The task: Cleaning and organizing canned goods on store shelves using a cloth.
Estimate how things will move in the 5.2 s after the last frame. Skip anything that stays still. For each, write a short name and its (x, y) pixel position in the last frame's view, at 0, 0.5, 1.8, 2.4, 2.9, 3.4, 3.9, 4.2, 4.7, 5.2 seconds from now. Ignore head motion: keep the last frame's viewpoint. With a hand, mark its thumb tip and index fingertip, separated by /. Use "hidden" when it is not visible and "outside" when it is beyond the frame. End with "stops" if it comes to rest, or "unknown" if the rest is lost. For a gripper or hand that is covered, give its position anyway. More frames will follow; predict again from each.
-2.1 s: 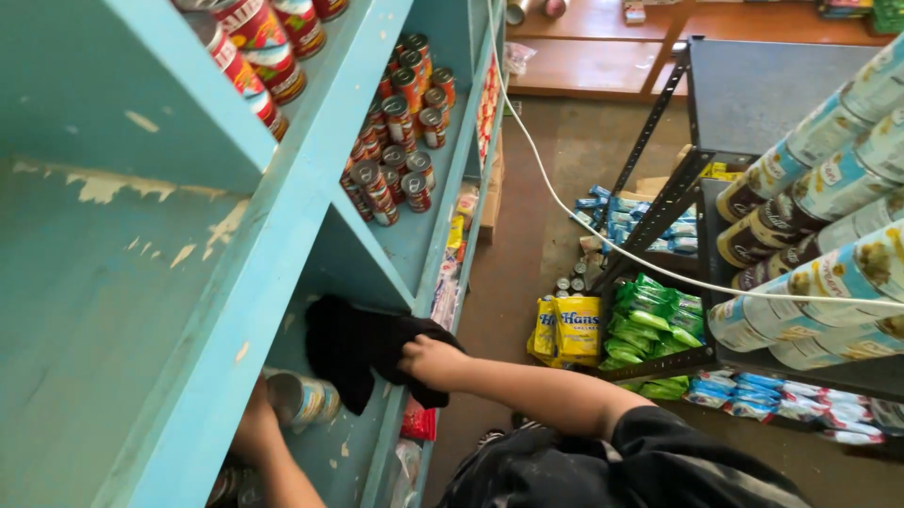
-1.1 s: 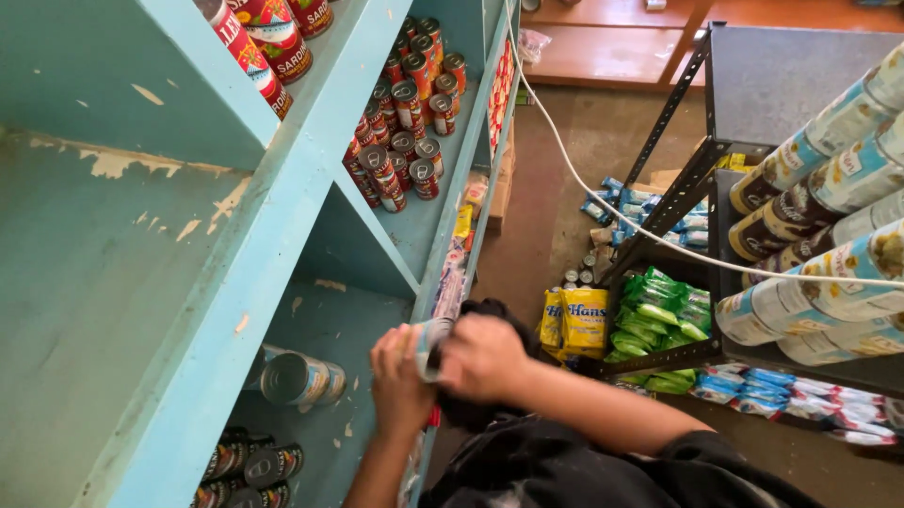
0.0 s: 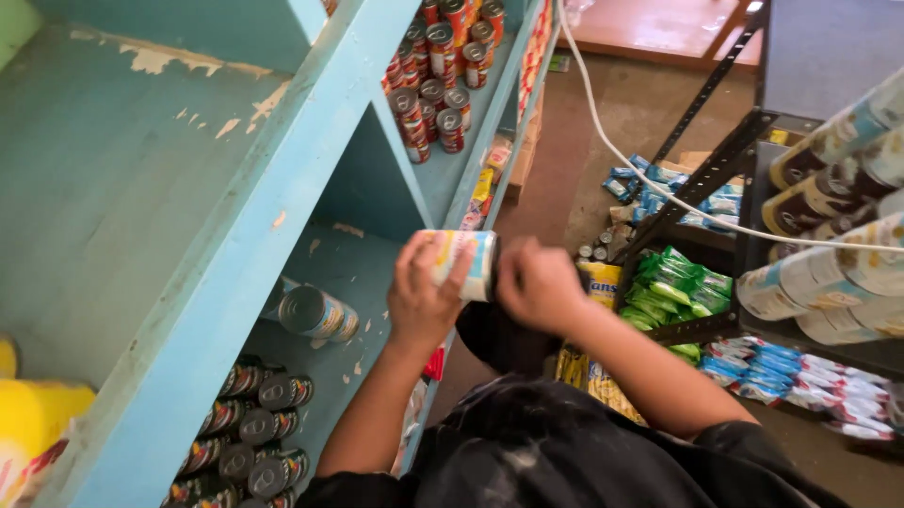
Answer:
black cloth: (506, 336) (542, 343) (515, 373) (506, 371) (523, 378) (514, 387) (515, 383) (509, 387) (495, 400) (513, 394)
white and blue Doreen milk can: (458, 265) (486, 293) (471, 297) (470, 305) (484, 317) (475, 308) (468, 331) (463, 337) (456, 326) (467, 337)
left hand: (456, 270)/(472, 247) (496, 298)/(506, 271) (479, 305)/(479, 275) (471, 311)/(481, 288) (486, 323)/(500, 302) (477, 318)/(479, 284) (474, 339)/(478, 307) (466, 343)/(472, 316) (461, 336)/(456, 307) (464, 348)/(476, 320)
right hand: (503, 269)/(509, 266) (534, 265)/(540, 256) (508, 307)/(512, 294) (508, 307)/(522, 302) (526, 310)/(538, 308) (491, 339)/(501, 333) (511, 308)/(522, 303) (504, 314)/(515, 309) (469, 363)/(476, 356) (514, 322)/(524, 306)

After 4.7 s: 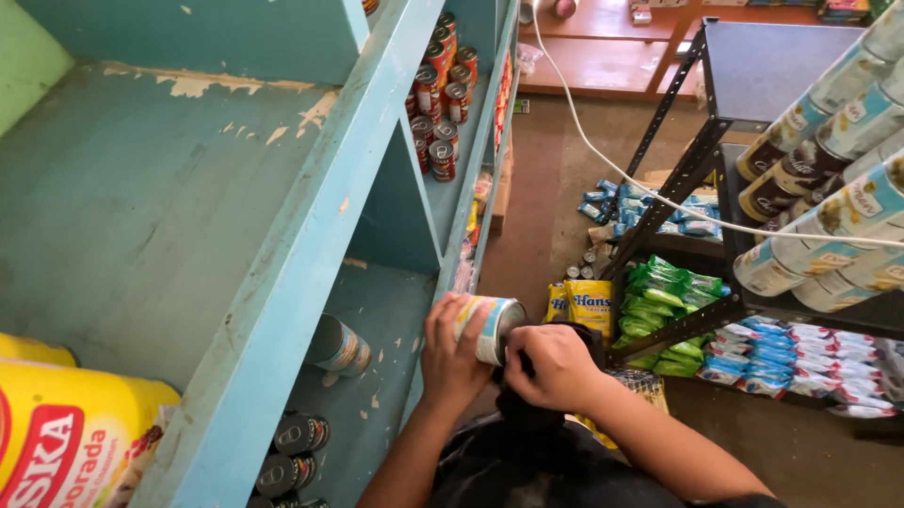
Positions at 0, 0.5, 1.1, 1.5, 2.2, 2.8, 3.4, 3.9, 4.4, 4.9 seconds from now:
black cloth: (540, 395) (556, 387) (543, 383) (561, 376) (549, 374) (540, 393) (532, 399) (532, 387) (529, 397) (519, 400)
left hand: (493, 340)/(489, 305) (497, 352)/(511, 316) (488, 355)/(501, 313) (500, 348)/(515, 310) (487, 348)/(507, 307) (489, 358)/(500, 321) (496, 353)/(494, 315) (479, 340)/(495, 325) (483, 355)/(502, 323) (489, 340)/(498, 315)
right hand: (507, 362)/(513, 354) (545, 316)/(553, 297) (526, 325)/(530, 315) (546, 311)/(555, 291) (540, 308)/(549, 286) (527, 334)/(533, 325) (514, 352)/(518, 338) (530, 324)/(538, 300) (529, 331)/(528, 333) (522, 347)/(520, 339)

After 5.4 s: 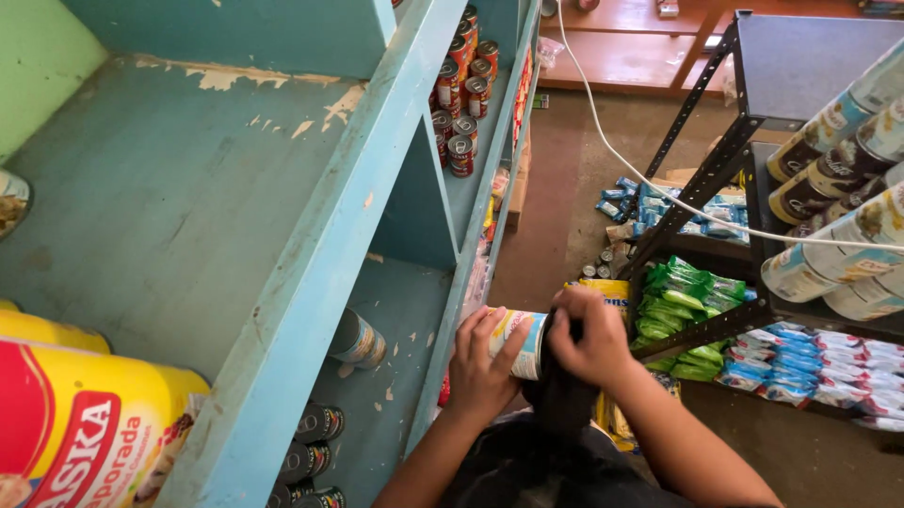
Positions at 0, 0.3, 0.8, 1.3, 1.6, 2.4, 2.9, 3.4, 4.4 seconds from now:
black cloth: (565, 387) (561, 396) (557, 389) (556, 401) (559, 401) (567, 384) (550, 386) (552, 399) (555, 398)
white and blue Doreen milk can: (514, 341) (521, 342) (512, 334) (516, 334) (507, 330) (517, 347) (497, 330) (509, 344) (516, 344)
left hand: (520, 355)/(528, 323) (522, 354)/(534, 324) (504, 351)/(526, 317) (514, 354)/(524, 310) (499, 349)/(515, 309) (524, 370)/(529, 324) (493, 342)/(500, 308) (513, 355)/(521, 320) (513, 354)/(525, 322)
right hand: (559, 317)/(568, 296) (560, 335)/(568, 317) (562, 326)/(567, 324) (542, 360)/(547, 361) (534, 362)/(528, 338) (565, 313)/(572, 293) (523, 359)/(528, 362) (548, 327)/(536, 316) (554, 323)/(549, 313)

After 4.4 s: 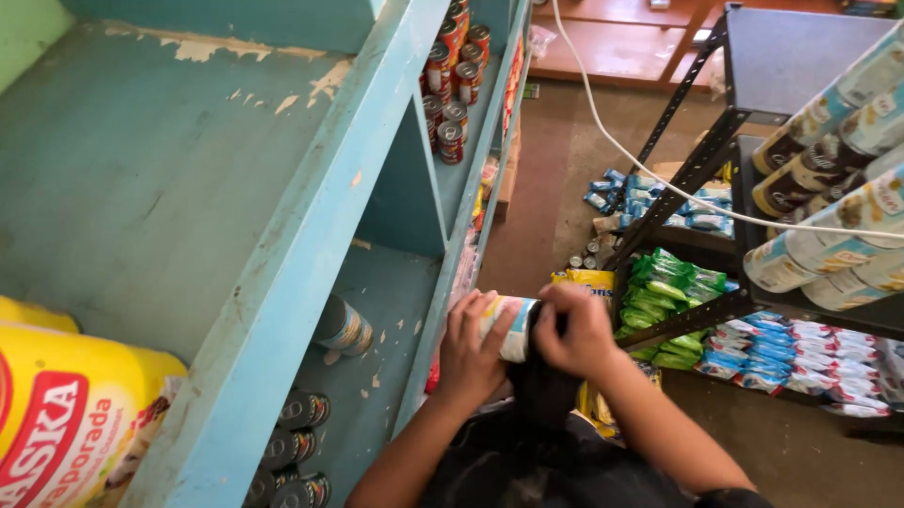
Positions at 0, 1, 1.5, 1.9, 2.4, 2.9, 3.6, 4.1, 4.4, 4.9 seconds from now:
black cloth: (544, 380) (540, 378) (534, 371) (530, 369) (549, 376) (523, 376) (530, 372) (537, 386) (532, 381) (547, 366)
white and blue Doreen milk can: (507, 326) (499, 327) (494, 323) (486, 310) (505, 328) (487, 312) (484, 317) (487, 328) (484, 325) (494, 334)
left hand: (504, 336)/(517, 304) (499, 335)/(513, 304) (488, 331)/(509, 303) (487, 321)/(499, 291) (510, 333)/(520, 303) (494, 319)/(499, 293) (489, 324)/(497, 294) (502, 335)/(494, 305) (496, 336)/(487, 303) (502, 348)/(505, 311)
right hand: (546, 306)/(542, 296) (536, 313)/(528, 299) (536, 298)/(543, 291) (523, 322)/(528, 323) (552, 302)/(559, 276) (524, 327)/(517, 314) (521, 320)/(519, 316) (510, 331)/(510, 327) (507, 344)/(499, 333) (537, 298)/(538, 267)

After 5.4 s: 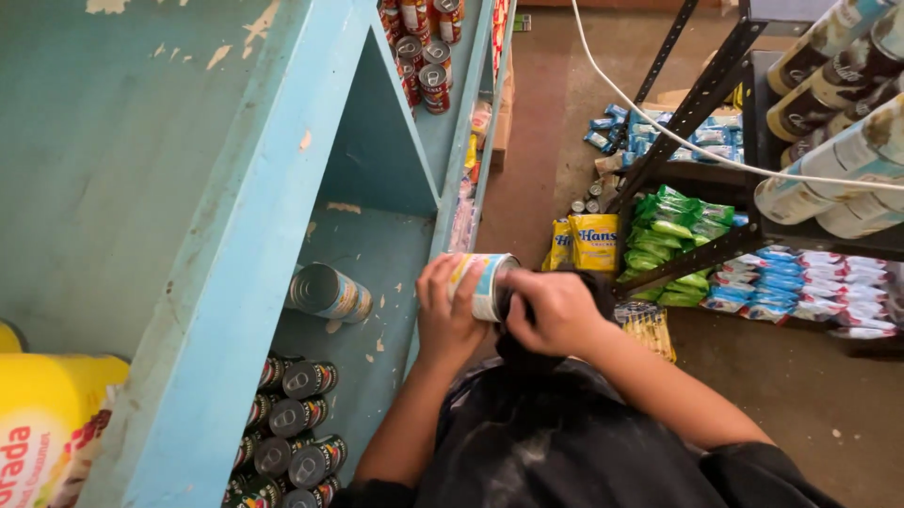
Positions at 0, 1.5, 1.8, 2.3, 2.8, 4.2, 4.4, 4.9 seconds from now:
black cloth: (544, 341) (560, 329) (556, 327) (559, 301) (572, 310) (545, 304) (550, 326) (557, 310)
white and blue Doreen milk can: (482, 285) (507, 291) (503, 283) (504, 282) (504, 288) (500, 286) (494, 276) (506, 295)
left hand: (489, 295)/(483, 262) (507, 300)/(513, 264) (503, 294)/(508, 258) (509, 294)/(503, 254) (523, 306)/(485, 261) (496, 266)/(492, 250) (482, 267)/(484, 253) (495, 281)/(500, 259)
right hand: (513, 301)/(502, 280) (540, 278)/(520, 255) (531, 282)/(515, 254) (558, 236)/(559, 195) (560, 250)/(560, 246) (529, 233)/(536, 237) (495, 293)/(500, 294) (536, 239)/(540, 236)

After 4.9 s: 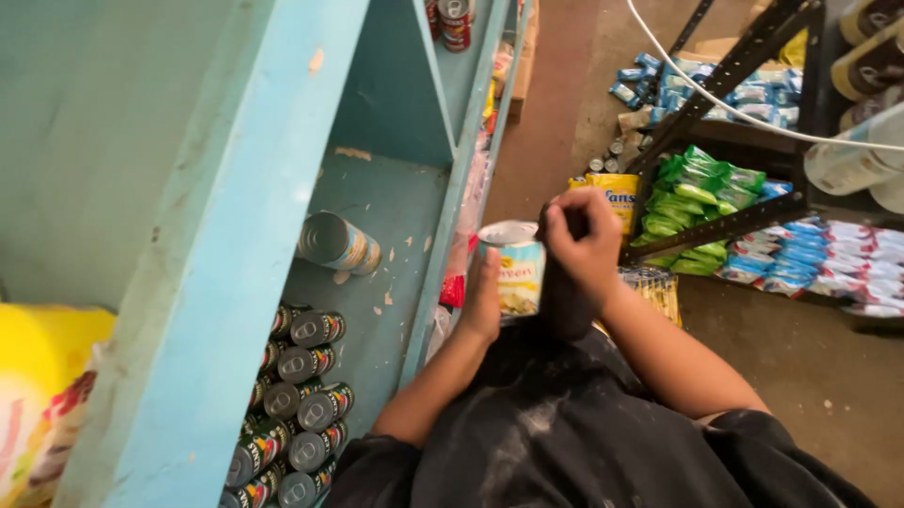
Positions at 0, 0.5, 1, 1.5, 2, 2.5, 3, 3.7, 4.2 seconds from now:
black cloth: (565, 289) (549, 295) (588, 252) (612, 248) (586, 255) (578, 250) (584, 267) (581, 251) (598, 253)
white and blue Doreen milk can: (511, 268) (491, 250) (486, 216) (530, 247) (509, 246) (504, 249) (501, 252) (523, 255) (532, 260)
left hand: (502, 253)/(507, 230) (479, 237)/(482, 216) (447, 215)/(461, 199) (496, 252)/(517, 233) (470, 244)/(486, 228) (505, 250)/(465, 232) (489, 252)/(461, 231) (516, 258)/(475, 227) (513, 264)/(479, 227)
right hand: (549, 211)/(554, 209) (524, 211)/(536, 215) (518, 260)/(522, 248) (557, 179)/(564, 176) (534, 184)/(531, 177) (527, 188)/(528, 185) (528, 205)/(536, 196) (526, 197)/(524, 191) (532, 187)/(529, 184)

